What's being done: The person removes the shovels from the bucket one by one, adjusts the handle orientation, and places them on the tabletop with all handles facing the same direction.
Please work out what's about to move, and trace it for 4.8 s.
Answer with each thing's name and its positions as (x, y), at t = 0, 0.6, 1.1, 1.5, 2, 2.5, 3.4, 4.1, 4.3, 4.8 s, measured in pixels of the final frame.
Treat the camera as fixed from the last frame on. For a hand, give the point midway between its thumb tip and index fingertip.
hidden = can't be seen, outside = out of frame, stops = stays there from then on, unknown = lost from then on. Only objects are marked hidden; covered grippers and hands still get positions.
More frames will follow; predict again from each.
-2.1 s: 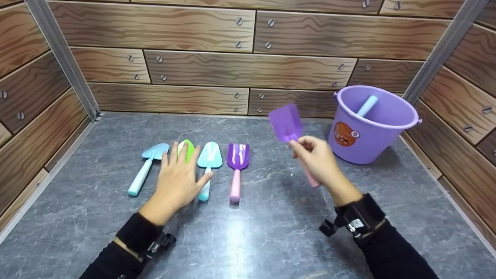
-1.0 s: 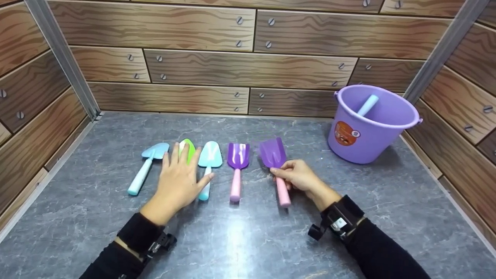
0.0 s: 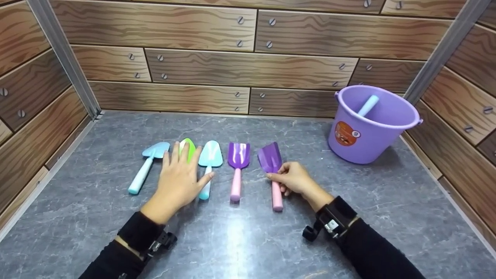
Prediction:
right hand: (278, 180) (282, 181) (281, 182) (280, 180) (278, 179) (279, 179) (279, 180) (283, 175) (292, 160) (344, 126)

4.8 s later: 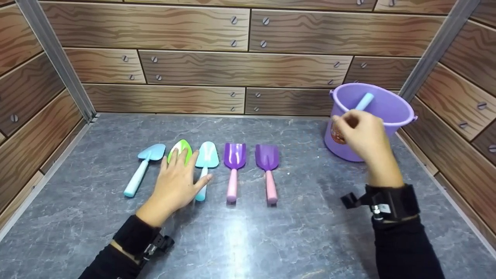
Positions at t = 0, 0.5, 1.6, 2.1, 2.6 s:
right hand: (339, 124) (368, 118) (371, 107) (369, 107) (356, 118)

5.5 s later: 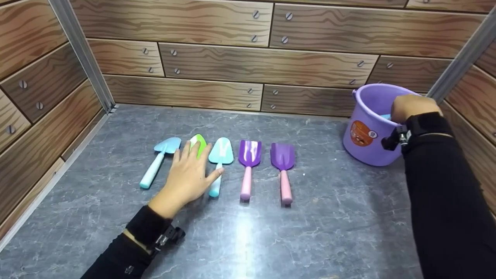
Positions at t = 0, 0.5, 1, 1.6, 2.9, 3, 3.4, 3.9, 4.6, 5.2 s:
light blue shovel: hidden (398, 109) (393, 110) (401, 95) (336, 127) (332, 132) (324, 153) (320, 164) (313, 175) (313, 175)

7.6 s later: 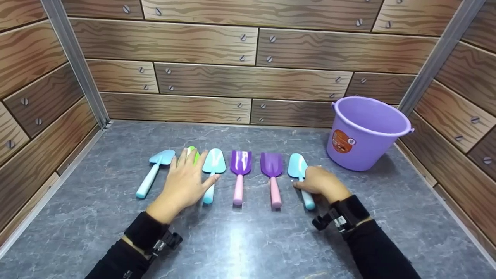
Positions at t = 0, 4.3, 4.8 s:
right hand: (306, 190) (363, 127) unknown

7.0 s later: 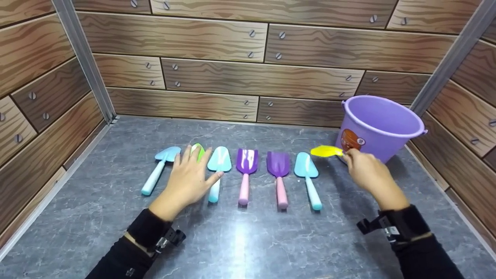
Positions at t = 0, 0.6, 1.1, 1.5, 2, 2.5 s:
yellow shovel with wooden handle: (343, 153) (348, 168) (342, 179) stops
right hand: (349, 159) (354, 177) (347, 190) stops

